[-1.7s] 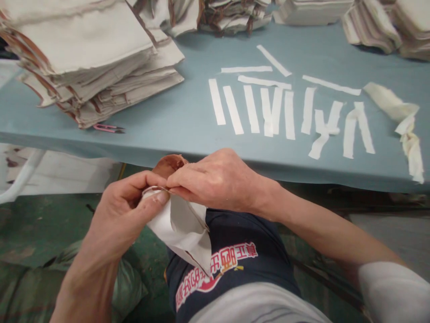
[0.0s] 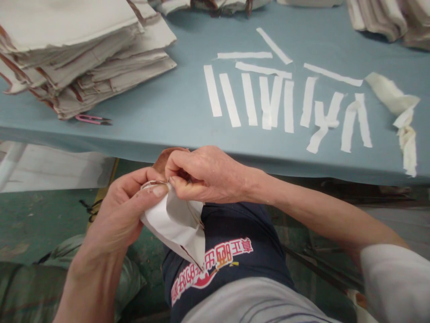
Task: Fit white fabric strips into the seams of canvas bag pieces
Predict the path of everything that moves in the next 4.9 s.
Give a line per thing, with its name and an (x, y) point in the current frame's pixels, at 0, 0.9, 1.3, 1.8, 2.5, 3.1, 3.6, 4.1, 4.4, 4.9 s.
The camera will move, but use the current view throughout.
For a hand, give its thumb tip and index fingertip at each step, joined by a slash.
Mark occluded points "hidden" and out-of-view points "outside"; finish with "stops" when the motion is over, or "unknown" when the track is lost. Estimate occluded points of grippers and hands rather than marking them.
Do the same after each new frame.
canvas bag piece with brown lining: (175, 215) (169, 216) (176, 213) (173, 212) (179, 208) (188, 213) (194, 206) (197, 208) (194, 213) (193, 218)
left hand: (177, 193)/(163, 194) (156, 193)/(157, 196) (149, 192)/(158, 194) (156, 192)/(160, 184) (161, 193)/(156, 206) (199, 195)/(169, 204) (212, 188)/(161, 212) (192, 195)/(167, 216) (190, 209)/(158, 236) (164, 232)/(152, 236)
right hand: (180, 181)/(174, 185) (165, 197)/(169, 190) (165, 190)/(169, 191) (174, 189)/(176, 188) (182, 198)/(194, 191) (189, 194)/(201, 198) (198, 202)/(214, 201) (199, 179)/(228, 191) (174, 181)/(197, 197) (162, 186)/(187, 200)

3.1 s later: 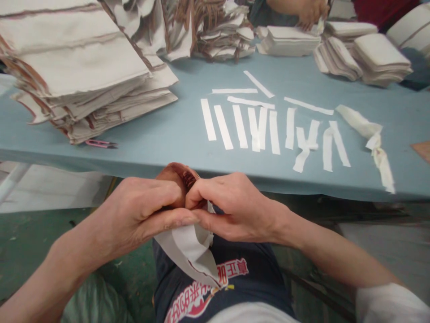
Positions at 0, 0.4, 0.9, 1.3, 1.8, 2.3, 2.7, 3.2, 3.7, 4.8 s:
canvas bag piece with brown lining: (184, 231) (189, 225) (192, 227) (189, 231) (188, 236) (153, 243) (83, 244) hidden hidden hidden
canvas bag piece with brown lining: (84, 65) (84, 65) (84, 65) (84, 65) (84, 65) (84, 65) (84, 65) (84, 65) (84, 65) outside
left hand: (194, 215)/(168, 224) (205, 209)/(161, 231) (189, 214)/(165, 235) (186, 228)/(157, 254) (165, 247)/(151, 254) (137, 251)/(137, 263) outside/(13, 249) unknown
right hand: (186, 214)/(196, 218) (193, 222)/(207, 220) (194, 201)/(219, 211) (173, 203)/(193, 216) (163, 208)/(184, 219) (154, 198)/(176, 221) (161, 169)/(171, 174) unknown

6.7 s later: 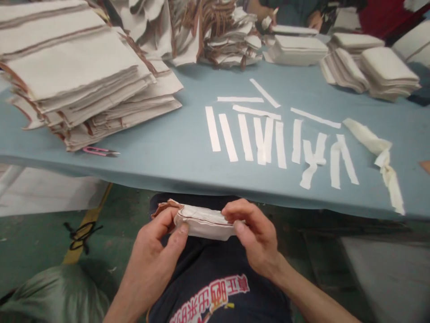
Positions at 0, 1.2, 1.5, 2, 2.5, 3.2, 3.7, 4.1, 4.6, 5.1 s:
canvas bag piece with brown lining: (202, 223) (200, 248) (197, 239) (192, 232) (193, 234) (189, 239) (197, 236) (197, 232) (189, 241) (171, 261)
left hand: (187, 222)/(190, 227) (188, 239)/(188, 248) (185, 236)/(188, 244) (184, 237)/(190, 245) (188, 238)/(195, 241) (188, 245)/(188, 258) (192, 241)/(198, 248) (185, 232)/(189, 245) (183, 233)/(188, 243) (167, 262)/(175, 281)
right hand: (233, 216)/(223, 215) (176, 249)/(195, 239) (189, 231)/(189, 232) (187, 232)/(185, 239) (194, 233)/(194, 240) (193, 243)/(193, 250) (194, 244)/(197, 239) (186, 244)/(192, 236) (198, 257)/(197, 240) (172, 272)/(168, 265)

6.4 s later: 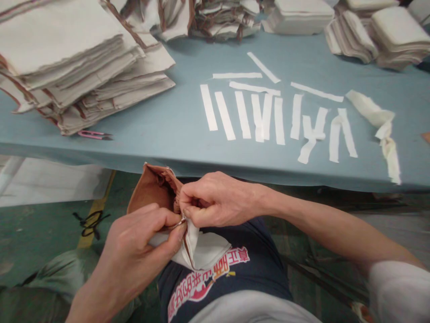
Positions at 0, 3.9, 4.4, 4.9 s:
canvas bag piece with brown lining: (178, 224) (180, 195) (204, 208) (202, 209)
white fabric strip: (209, 108) (194, 127) (217, 177) (222, 184)
left hand: (178, 221)/(176, 241) (160, 171)/(161, 175) (197, 183)/(193, 185) (198, 194)/(197, 179)
right hand: (194, 214)/(196, 216) (201, 129)/(200, 142) (220, 184)/(219, 187) (231, 180)/(225, 189)

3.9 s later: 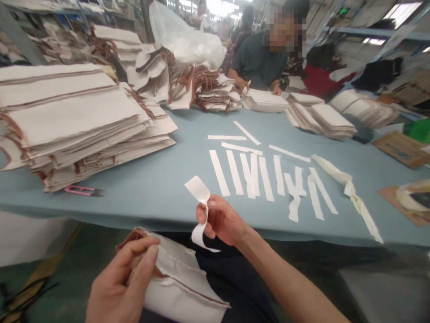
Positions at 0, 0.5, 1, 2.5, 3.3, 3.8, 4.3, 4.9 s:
canvas bag piece with brown lining: (176, 278) (204, 302) (203, 309) outside (177, 319) (171, 303) (165, 303) (165, 302)
white fabric strip: (202, 211) (223, 273) (231, 294) (182, 302) outside outside (180, 322) (175, 318)
left hand: (157, 248)/(154, 247) (198, 266)/(191, 262) (199, 284)/(198, 258) (164, 289)/(167, 308) (166, 306)/(156, 293) (163, 312)/(171, 299) (157, 305)/(164, 298) (164, 304)/(167, 293)
right hand: (204, 201)/(201, 208) (223, 267)/(223, 272) (237, 267)/(230, 278) (154, 314)/(171, 279) (174, 319)/(183, 295) outside/(183, 311) (162, 300)/(180, 300) (162, 296)/(180, 297)

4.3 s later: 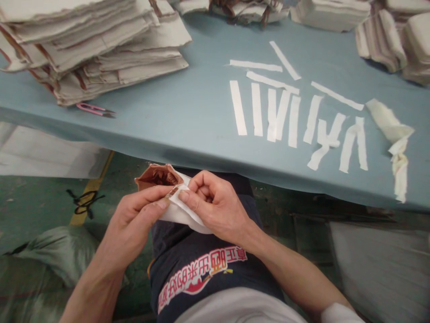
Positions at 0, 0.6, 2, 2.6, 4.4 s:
canvas bag piece with brown lining: (175, 199) (175, 198) (186, 195) (185, 205) (185, 197)
white fabric strip: (187, 205) (183, 200) (194, 202) (209, 236) (203, 261)
left hand: (168, 199)/(174, 200) (174, 199)/(176, 194) (179, 196)/(188, 198) (177, 192)/(192, 201) (188, 202)/(160, 211)
right hand: (171, 193)/(188, 199) (172, 194)/(188, 198) (183, 186)/(196, 196) (194, 177)/(199, 166) (194, 199)/(199, 208)

